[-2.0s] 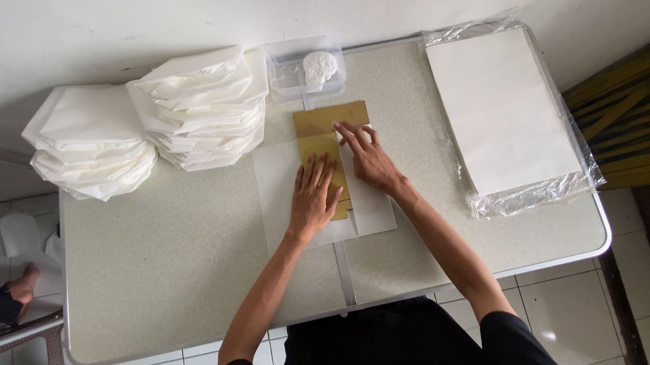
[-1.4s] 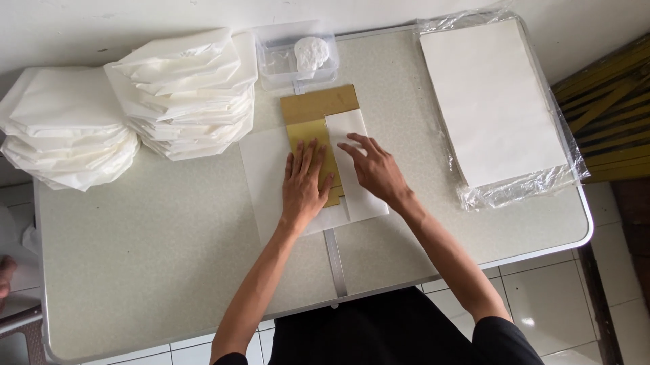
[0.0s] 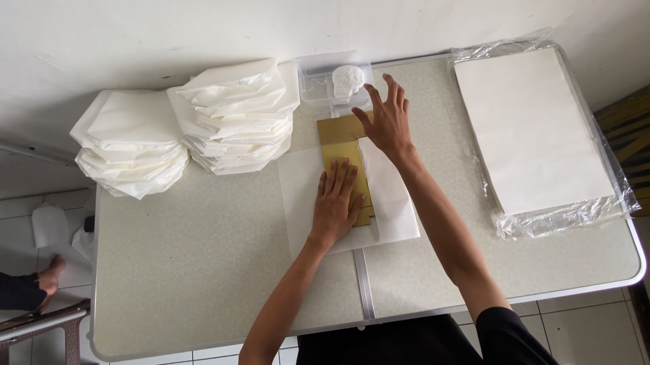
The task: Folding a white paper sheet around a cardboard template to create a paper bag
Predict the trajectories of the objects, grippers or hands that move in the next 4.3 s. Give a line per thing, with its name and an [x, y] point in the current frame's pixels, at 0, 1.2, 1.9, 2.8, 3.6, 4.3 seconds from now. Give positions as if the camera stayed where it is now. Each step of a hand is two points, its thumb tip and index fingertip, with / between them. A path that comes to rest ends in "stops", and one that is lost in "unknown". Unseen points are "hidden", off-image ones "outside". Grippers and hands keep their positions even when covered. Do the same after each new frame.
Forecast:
right hand: [354, 108]/[367, 88] [382, 161]/[375, 150] [388, 187]/[372, 183] [389, 190]/[370, 181] [394, 195]/[367, 177] [403, 204]/[371, 185]

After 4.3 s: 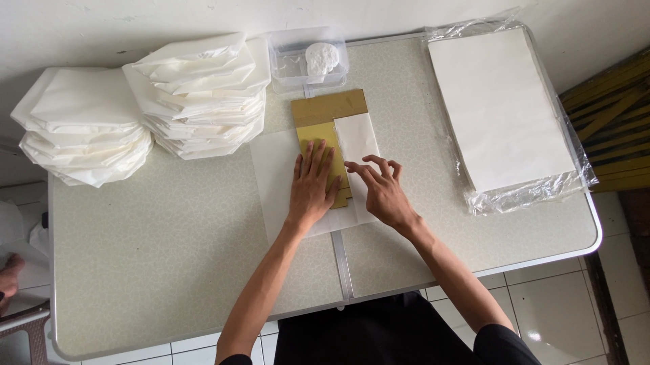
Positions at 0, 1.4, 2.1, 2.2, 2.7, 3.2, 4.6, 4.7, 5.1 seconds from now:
right hand: [379, 184]/[347, 166] [372, 193]/[355, 188] [360, 140]/[345, 135] [359, 120]/[349, 112] [325, 97]/[336, 66] [325, 88]/[328, 65] [360, 196]/[353, 184] [359, 194]/[353, 181] [360, 196]/[353, 193]

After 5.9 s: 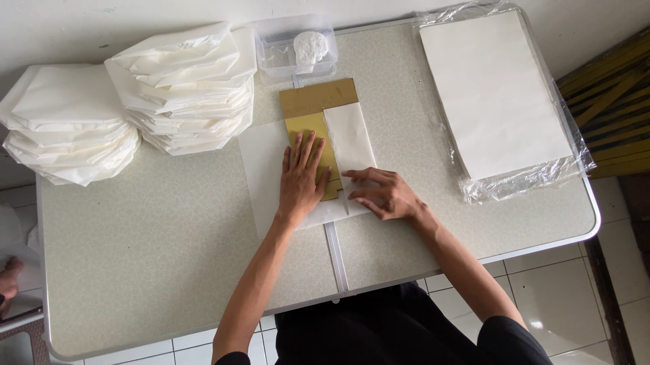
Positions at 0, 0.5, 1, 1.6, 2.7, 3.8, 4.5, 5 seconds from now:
right hand: [355, 200]/[351, 199] [343, 118]/[339, 105] [311, 82]/[323, 57] [313, 80]/[320, 61] [361, 195]/[353, 197] [350, 225]/[348, 217] [342, 119]/[337, 102] [306, 73]/[321, 50]

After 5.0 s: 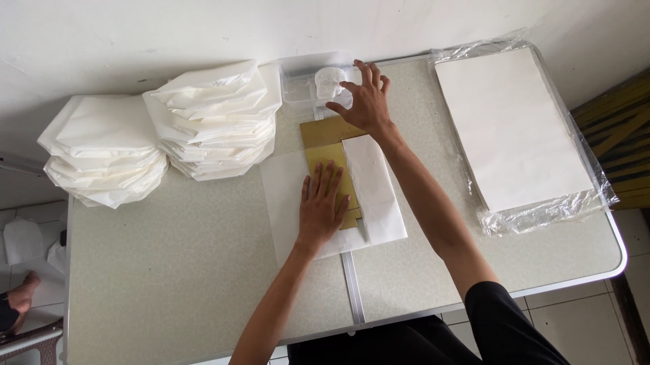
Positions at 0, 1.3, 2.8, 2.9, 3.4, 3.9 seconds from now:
left hand: [347, 196]/[341, 168] [350, 196]/[345, 169] [350, 197]/[345, 169] [350, 197]/[345, 170] [311, 197]/[278, 175] [304, 202]/[297, 190]
right hand: [326, 105]/[341, 85] [379, 222]/[374, 221] [370, 257]/[368, 241] [372, 259]/[370, 247] [373, 191]/[368, 161] [363, 204]/[361, 162]

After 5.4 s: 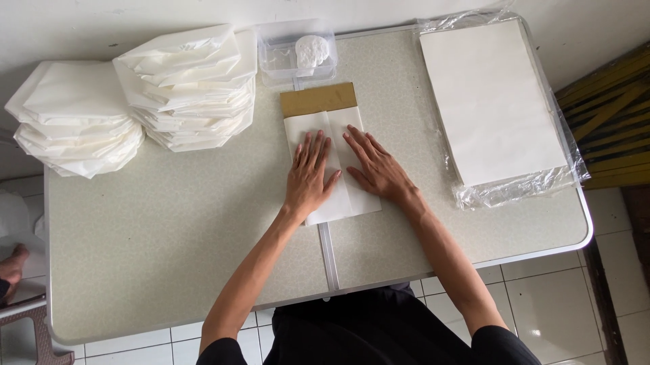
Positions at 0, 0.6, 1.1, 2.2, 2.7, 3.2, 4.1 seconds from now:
left hand: [341, 172]/[329, 140] [337, 177]/[329, 141] [338, 176]/[327, 141] [330, 136]/[321, 109] [329, 135]/[318, 109] [328, 133]/[314, 108] [338, 155]/[326, 128]
right hand: [347, 168]/[341, 132] [346, 167]/[340, 134] [347, 167]/[339, 135] [348, 167]/[339, 136] [348, 167]/[338, 138] [348, 166]/[339, 137] [346, 212]/[335, 149]

